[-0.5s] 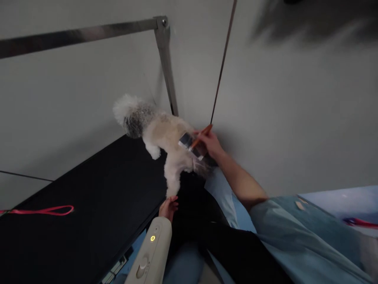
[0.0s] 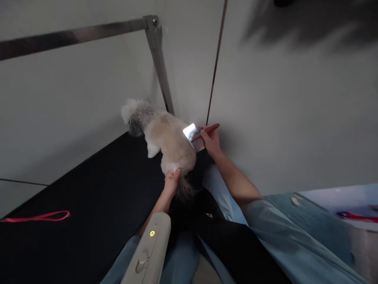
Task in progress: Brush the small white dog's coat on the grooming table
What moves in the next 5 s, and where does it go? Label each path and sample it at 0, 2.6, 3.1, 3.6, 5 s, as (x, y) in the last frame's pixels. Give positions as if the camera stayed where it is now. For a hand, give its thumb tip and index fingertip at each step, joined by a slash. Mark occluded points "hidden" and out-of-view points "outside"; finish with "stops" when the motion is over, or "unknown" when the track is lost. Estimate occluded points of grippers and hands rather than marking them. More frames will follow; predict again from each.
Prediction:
slicker brush with wooden handle: (197, 136) (168, 201) (169, 155) (155, 176) (163, 150)
small white dog: (164, 137) (162, 146) (154, 164) hidden (151, 169)
left hand: (183, 167)/(182, 171) (164, 203)/(160, 214) (121, 215)/(119, 222) unknown
right hand: (193, 137)/(194, 138) (170, 187)/(173, 182) (166, 154)/(169, 155) (165, 156)/(167, 156) (157, 147)/(160, 146)

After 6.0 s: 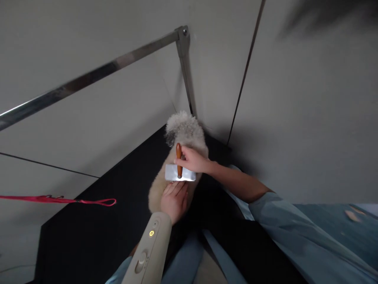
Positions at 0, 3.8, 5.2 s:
slicker brush with wooden handle: (180, 167) (182, 171) (155, 198)
small white dog: (178, 160) (156, 166) hidden
left hand: (185, 192)/(189, 183) (180, 166)/(188, 166) unknown
right hand: (178, 148)/(182, 146) (186, 168)/(186, 165) (152, 186)/(154, 181)

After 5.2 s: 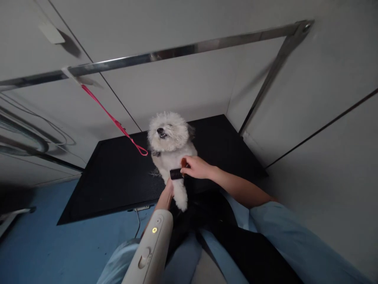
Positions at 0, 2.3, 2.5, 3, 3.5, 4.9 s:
slicker brush with wooden handle: (180, 170) (179, 166) (177, 174) (186, 159) (186, 160) (179, 167)
small white dog: hidden (176, 145) (178, 145) (177, 142) hidden (166, 148)
right hand: (183, 160)/(186, 157) (178, 166)/(181, 165) (180, 167)/(182, 166) (184, 161)/(186, 158) (184, 163)/(187, 159) (180, 170)/(183, 166)

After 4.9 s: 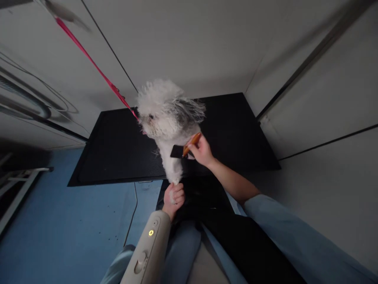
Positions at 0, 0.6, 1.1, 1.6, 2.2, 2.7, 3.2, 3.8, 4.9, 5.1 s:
slicker brush with wooden handle: (184, 150) (193, 156) (193, 160) (187, 174) (174, 150) (170, 159) (190, 177) (191, 172) (179, 163) (178, 178)
small white dog: (171, 126) (181, 123) (184, 122) (183, 121) (183, 119) (187, 124) (183, 122) (175, 120) (169, 126) (172, 130)
left hand: (177, 182)/(173, 193) (180, 181)/(181, 193) (184, 183)/(185, 192) (192, 188)/(190, 186) (198, 195)/(200, 182) (203, 197)/(205, 183) (191, 195)/(198, 193) (189, 192)/(187, 182) (170, 201)/(172, 203) (170, 200)/(172, 205)
right hand: (185, 153)/(188, 149) (191, 160)/(195, 155) (190, 165)/(194, 161) (187, 165)/(193, 163) (171, 156)/(173, 149) (173, 155)/(173, 149) (189, 159)/(195, 156) (193, 166)/(197, 160) (185, 167)/(189, 161) (184, 169)/(186, 162)

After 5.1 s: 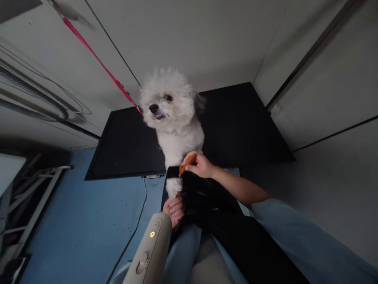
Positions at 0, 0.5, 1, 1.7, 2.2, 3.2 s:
slicker brush with wooden handle: (181, 169) (183, 159) (185, 153) (188, 162) (190, 173) (191, 141)
small white dog: (175, 122) (178, 119) (180, 120) (182, 114) (183, 112) (179, 126)
left hand: (175, 191)/(177, 196) (176, 186)/(178, 193) (178, 189)/(179, 193) (181, 189)/(180, 194) (189, 183)/(188, 190) (190, 181)/(189, 188)
right hand: (187, 159)/(190, 153) (188, 153)/(191, 148) (186, 157)/(189, 152) (191, 161)/(194, 156) (193, 161)/(197, 157) (192, 142)/(193, 137)

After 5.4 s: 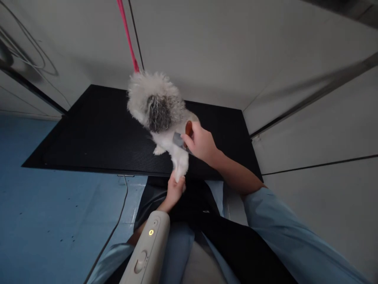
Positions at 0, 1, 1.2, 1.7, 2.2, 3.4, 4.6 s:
slicker brush with wooden handle: (184, 138) (171, 168) (187, 142) (173, 150) hidden (166, 143) (180, 142)
small white dog: (165, 118) (160, 126) (157, 123) (161, 120) (170, 119) (182, 121) (186, 128)
left hand: (185, 174)/(183, 172) (148, 177)/(155, 187) (149, 176)/(163, 178) (154, 184)/(158, 178) (157, 193)/(169, 181) (166, 200)/(178, 192) (173, 201)/(183, 193)
right hand: (177, 143)/(182, 140) (182, 150)/(184, 146) (185, 144)/(188, 142) (168, 151)/(171, 149) unknown

